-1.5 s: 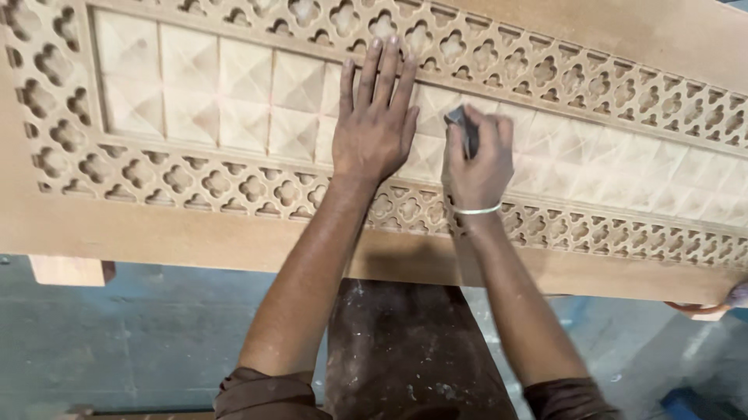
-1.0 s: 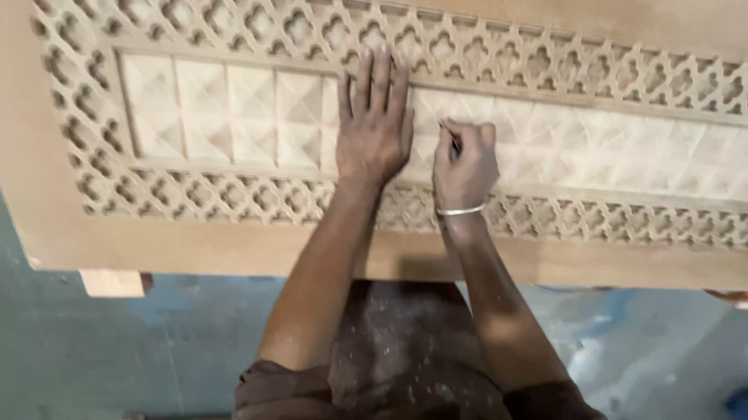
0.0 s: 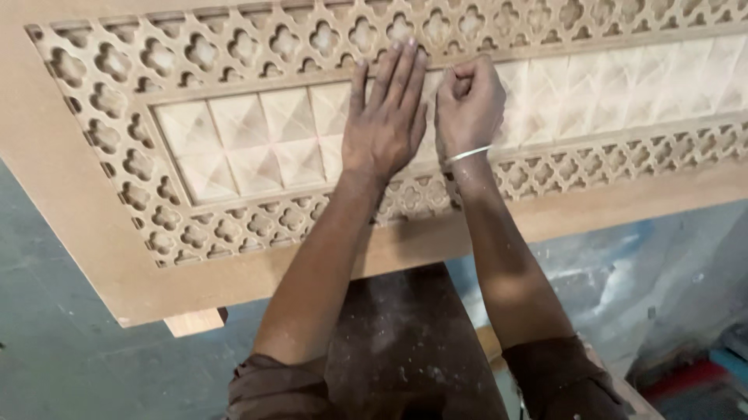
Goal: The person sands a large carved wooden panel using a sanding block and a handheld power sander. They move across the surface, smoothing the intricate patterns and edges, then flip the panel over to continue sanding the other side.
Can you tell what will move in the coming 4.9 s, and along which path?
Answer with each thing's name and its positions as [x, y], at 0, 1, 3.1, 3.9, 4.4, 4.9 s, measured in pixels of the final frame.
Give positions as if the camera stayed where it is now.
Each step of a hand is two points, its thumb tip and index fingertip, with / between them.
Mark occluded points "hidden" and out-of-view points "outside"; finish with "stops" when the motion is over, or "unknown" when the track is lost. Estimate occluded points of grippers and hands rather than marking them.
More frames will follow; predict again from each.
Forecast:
folded grey sandpaper: [458, 82] [438, 154] hidden hidden [472, 152] [439, 149]
left hand: [425, 111]/[420, 63] [401, 104]/[382, 48] [397, 161]/[375, 148] [394, 164]/[374, 143] [450, 176]/[437, 152] [447, 143]/[436, 132]
right hand: [454, 90]/[461, 102] [438, 148]/[456, 144] [450, 150]/[440, 146] [458, 131]/[435, 132] [492, 123]/[497, 115] [503, 145]/[503, 138]

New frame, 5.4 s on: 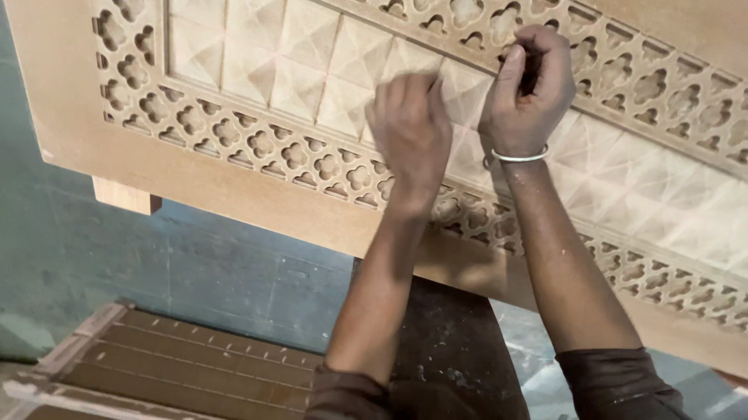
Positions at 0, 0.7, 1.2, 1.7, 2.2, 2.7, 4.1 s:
folded grey sandpaper: [431, 84] [371, 68] [371, 102] [371, 137] [371, 173] [386, 94] [364, 105]
left hand: [435, 76]/[434, 70] [376, 77]/[379, 72] [384, 57]/[391, 57] [383, 61]/[385, 57] [365, 149]/[368, 138] [265, 81]/[228, 51] [286, 104]/[260, 62]
right hand: [517, 44]/[516, 36] [513, 48]/[509, 39] [511, 60]/[505, 53] [508, 56]/[503, 50] [391, 172]/[372, 142] [396, 116]/[372, 101] [371, 145]/[358, 123]

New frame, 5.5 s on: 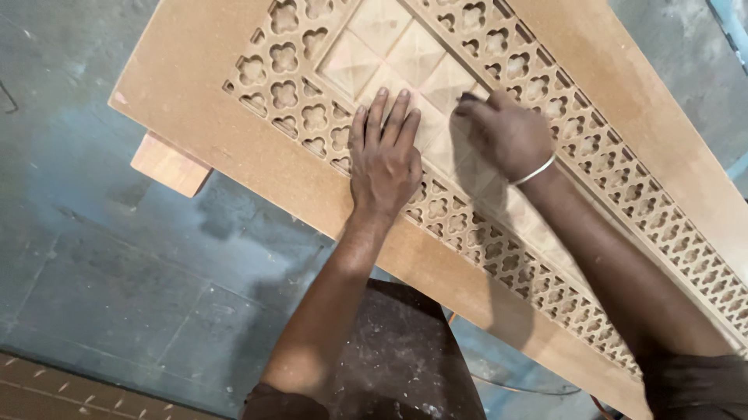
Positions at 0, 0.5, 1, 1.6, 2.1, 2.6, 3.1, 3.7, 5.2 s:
folded grey sandpaper: [470, 100] [454, 129] [440, 150] [498, 185] [407, 149] [362, 128] [428, 132] [457, 107] [438, 50]
left hand: [407, 147]/[414, 110] [432, 151]/[422, 116] [439, 143]/[422, 109] [487, 190]/[480, 174] [420, 140]/[415, 139] [371, 90]/[368, 102] [442, 118]/[444, 111] [442, 71]/[464, 52] [405, 27]/outside
right hand: [459, 133]/[456, 118] [462, 152]/[445, 136] [438, 155]/[443, 137] [506, 192]/[514, 181] [406, 155]/[406, 154] [356, 114]/[374, 118] [431, 128]/[452, 121] [456, 97]/[474, 87] [436, 40]/[443, 39]

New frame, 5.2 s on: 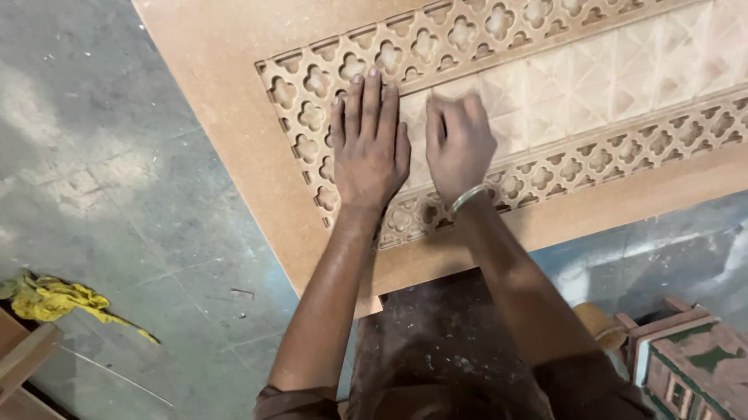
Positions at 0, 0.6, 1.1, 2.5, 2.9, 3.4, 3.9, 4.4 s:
folded grey sandpaper: [442, 124] [449, 133] [453, 172] hidden [394, 132] [410, 159] [428, 189] [445, 196]
left hand: [402, 127]/[390, 84] [404, 128]/[389, 86] [404, 128]/[393, 86] [373, 196]/[345, 176] [369, 200]/[340, 180] [373, 216]/[337, 199] [416, 204]/[402, 193] [436, 196]/[427, 183]
right hand: [434, 118]/[437, 113] [437, 124]/[439, 123] [441, 146]/[446, 149] [413, 148]/[405, 154] [418, 163]/[408, 175] [418, 178]/[403, 183] [456, 157]/[451, 153] [485, 197]/[473, 197]

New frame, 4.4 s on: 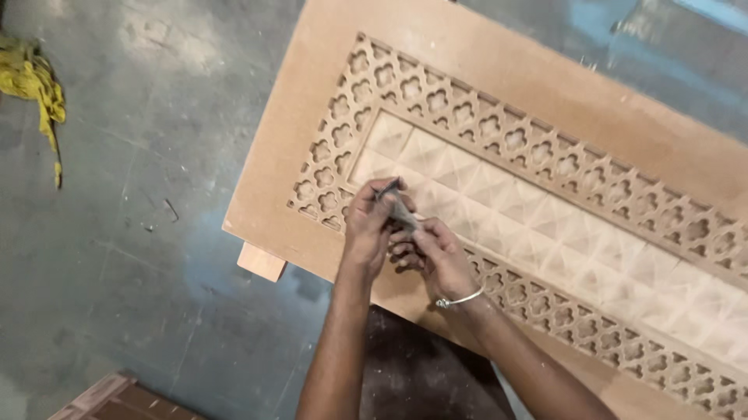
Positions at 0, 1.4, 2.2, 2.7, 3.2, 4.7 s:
folded grey sandpaper: [397, 205] [403, 123] hidden hidden [371, 112] [369, 183]
left hand: [392, 194]/[393, 185] [407, 139]/[406, 134] [374, 155]/[371, 156] [374, 134]/[370, 137] [378, 121]/[374, 124] [356, 198]/[334, 169]
right hand: [422, 231]/[414, 227] [441, 200]/[436, 194] [444, 204]/[439, 198] [444, 207]/[441, 200] [446, 212]/[442, 206] [370, 189]/[376, 170]

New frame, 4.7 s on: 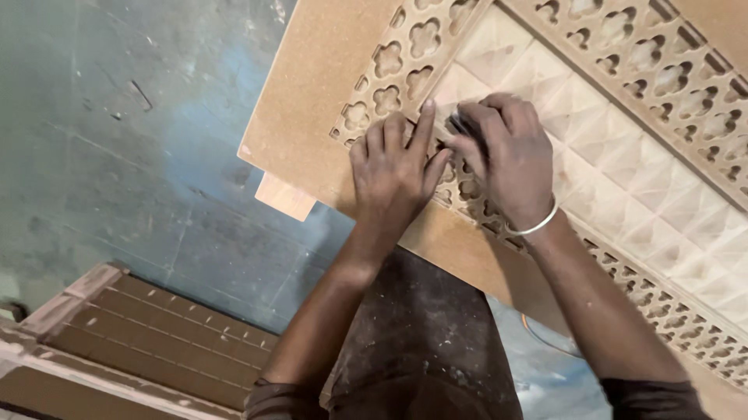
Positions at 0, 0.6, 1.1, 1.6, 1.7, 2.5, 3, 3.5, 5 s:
folded grey sandpaper: [463, 126] [489, 60] [512, 18] [520, 16] [477, 55] [478, 117] [452, 125] [499, 180] [710, 363]
left hand: [447, 149]/[426, 103] [385, 121]/[376, 92] [391, 123]/[379, 96] [389, 122]/[379, 94] [386, 112]/[374, 85] [433, 114]/[416, 77] [432, 116]/[419, 75] [435, 87]/[425, 69] outside
right hand: [463, 135]/[477, 108] [439, 118]/[426, 101] [462, 105]/[457, 87] [458, 94]/[451, 83] [446, 106]/[439, 93] [478, 122]/[474, 109] [452, 132]/[466, 117] [490, 187]/[504, 170] outside

